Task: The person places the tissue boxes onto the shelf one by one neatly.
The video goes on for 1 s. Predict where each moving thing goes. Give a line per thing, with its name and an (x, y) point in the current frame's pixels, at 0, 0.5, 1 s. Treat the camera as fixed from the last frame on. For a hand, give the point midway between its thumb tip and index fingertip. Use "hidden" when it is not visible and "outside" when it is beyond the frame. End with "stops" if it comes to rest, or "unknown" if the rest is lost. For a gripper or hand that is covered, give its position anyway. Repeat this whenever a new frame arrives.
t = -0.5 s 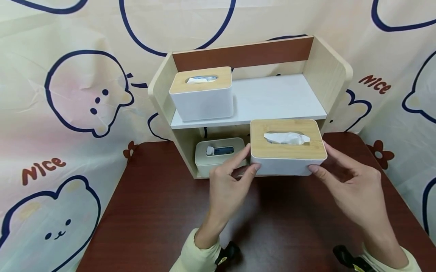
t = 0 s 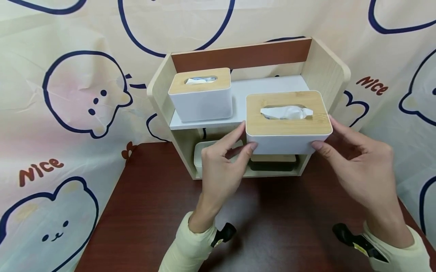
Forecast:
white tissue box with wooden lid: (287, 122) (286, 96) (282, 87)
left hand: (248, 132) (248, 104) (247, 92)
right hand: (315, 130) (310, 99) (304, 85)

